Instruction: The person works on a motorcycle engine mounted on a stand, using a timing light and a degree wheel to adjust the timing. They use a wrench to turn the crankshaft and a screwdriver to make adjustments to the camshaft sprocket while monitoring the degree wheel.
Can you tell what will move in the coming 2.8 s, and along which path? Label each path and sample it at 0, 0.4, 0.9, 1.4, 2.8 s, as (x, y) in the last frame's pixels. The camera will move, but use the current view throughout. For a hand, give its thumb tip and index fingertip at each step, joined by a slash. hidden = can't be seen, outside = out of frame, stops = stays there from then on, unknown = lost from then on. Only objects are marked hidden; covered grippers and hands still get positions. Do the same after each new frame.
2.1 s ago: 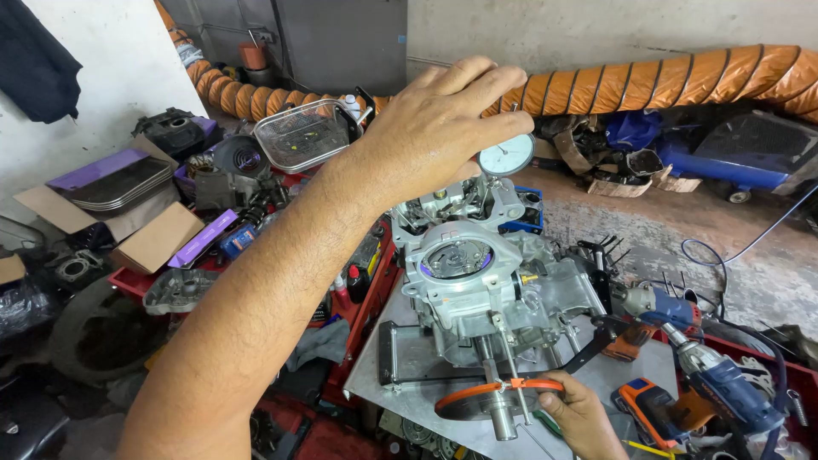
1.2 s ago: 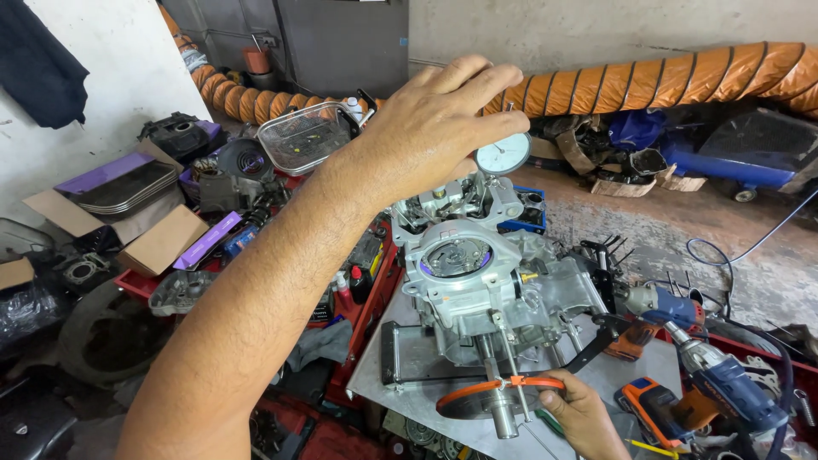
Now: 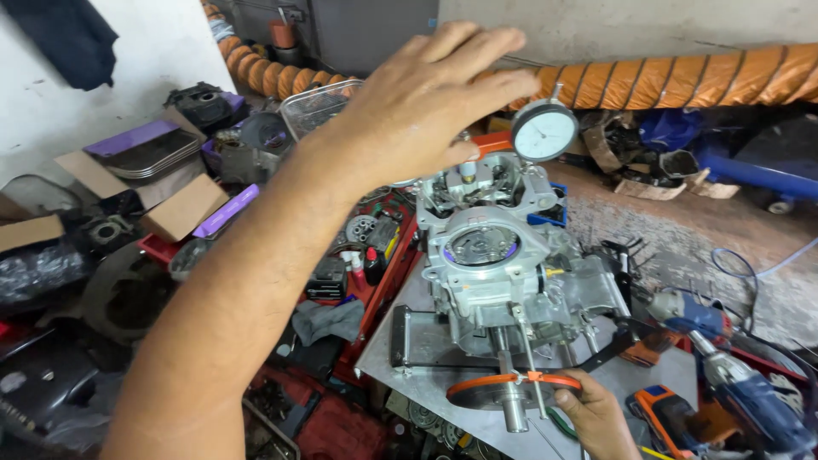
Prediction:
orange-rimmed metal degree wheel: (513, 390) (519, 390) (523, 390) (524, 387) (493, 370)
left hand: (467, 151)/(531, 75) (372, 182)/(403, 140) (374, 179)/(403, 139) (371, 178)/(403, 136) outside
right hand: (554, 388)/(549, 377) (559, 388)/(555, 375) (561, 387)/(558, 374) (561, 385)/(559, 374) outside

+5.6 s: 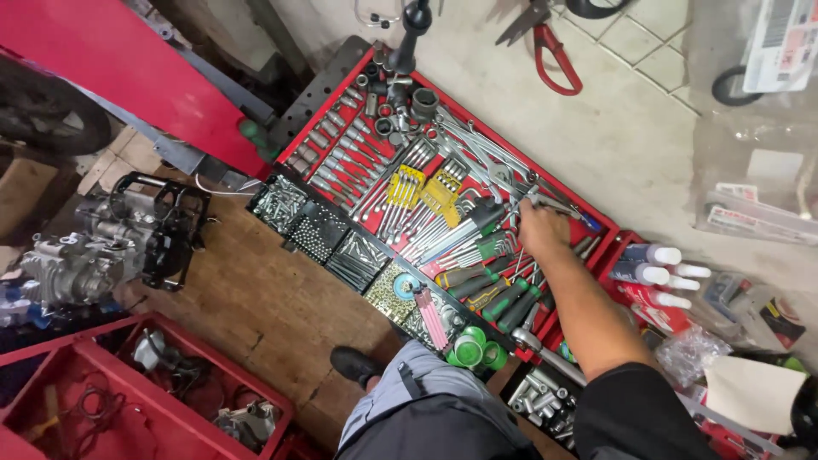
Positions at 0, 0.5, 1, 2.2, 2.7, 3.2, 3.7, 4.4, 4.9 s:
chrome three-way socket wrench: (532, 199) (527, 197) (545, 194) hidden hidden outside outside outside outside
hex key set in black holder: (465, 230) (465, 230) (465, 230) (457, 229) (458, 231) (441, 251) hidden hidden hidden
right hand: (521, 227)/(525, 214) (526, 226)/(528, 200) (548, 212)/(569, 180) (458, 253)/(458, 227) (480, 230)/(484, 211) (390, 295)/(381, 283) outside outside outside

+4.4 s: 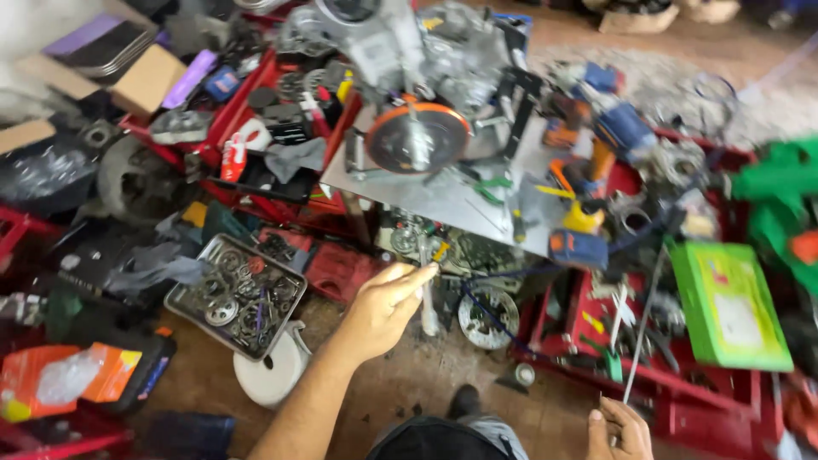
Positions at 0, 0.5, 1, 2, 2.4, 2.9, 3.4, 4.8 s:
orange-rimmed metal degree wheel: (418, 138) (418, 138) (418, 138) (419, 144) (407, 130) (419, 144) (424, 147) (434, 157)
chrome three-way socket wrench: (423, 275) (338, 170) outside (346, 1) (346, 9) outside outside outside
small single hex key: (606, 411) (536, 285) (474, 175) hidden hidden hidden hidden hidden
left hand: (418, 292)/(435, 268) (347, 165)/(344, 145) outside (336, 14)/outside (343, 19)/(347, 14) outside outside (335, 17)/outside
right hand: (596, 412)/(605, 400) (519, 245)/(519, 239) (466, 164)/(468, 157) (464, 133)/(464, 130) (447, 120)/(447, 116) (463, 131)/(463, 130) (463, 134)/(464, 136) (478, 140)/(475, 142)

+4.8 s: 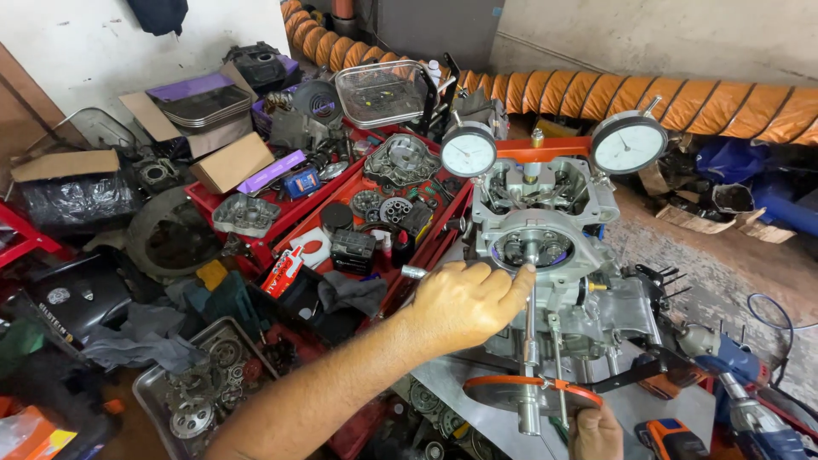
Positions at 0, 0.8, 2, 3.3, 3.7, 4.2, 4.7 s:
orange-rimmed metal degree wheel: (530, 394) (530, 392) (522, 382) (523, 384) (522, 384) (521, 382) (526, 376)
left hand: (514, 288)/(528, 268) (531, 296)/(528, 267) stops

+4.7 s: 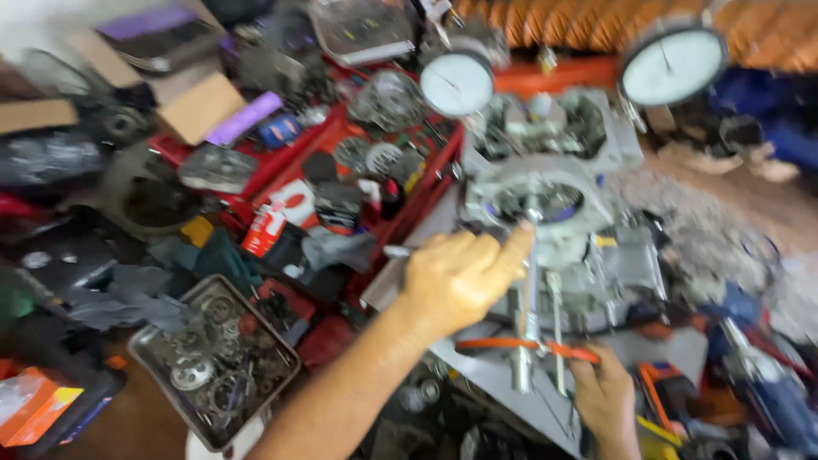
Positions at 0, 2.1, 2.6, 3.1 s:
orange-rimmed metal degree wheel: (525, 351) (529, 329) stops
chrome three-way socket wrench: (529, 236) hidden hidden (404, 239)
right hand: (578, 360)/(579, 350) (592, 326)/(590, 314) (595, 325)/(594, 326) (594, 331)/(591, 326)

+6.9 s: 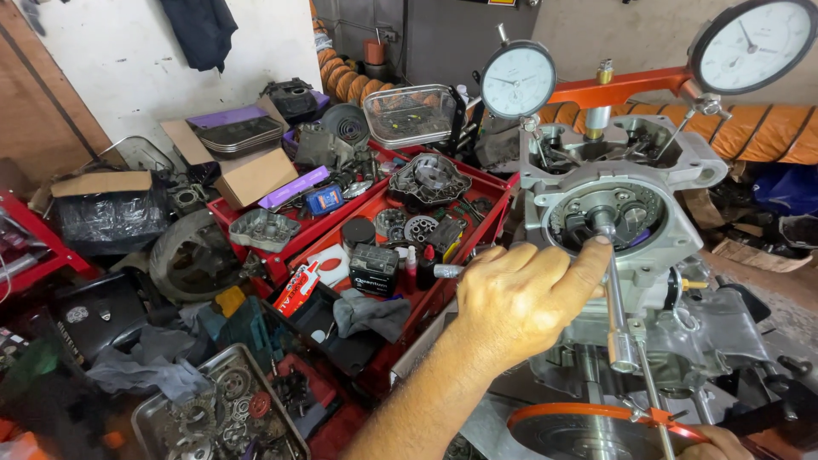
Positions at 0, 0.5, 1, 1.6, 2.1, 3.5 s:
orange-rimmed metal degree wheel: hidden hidden (610, 444) (566, 438) (543, 447) (591, 428)
chrome three-way socket wrench: (606, 253) (604, 251) (612, 261) (553, 284) (517, 299) hidden
left hand: (613, 279)/(599, 241) (605, 275)/(597, 240) (615, 286)/(608, 251) (545, 303)/(550, 288) (549, 272)/(546, 278) (613, 283)/(549, 267)

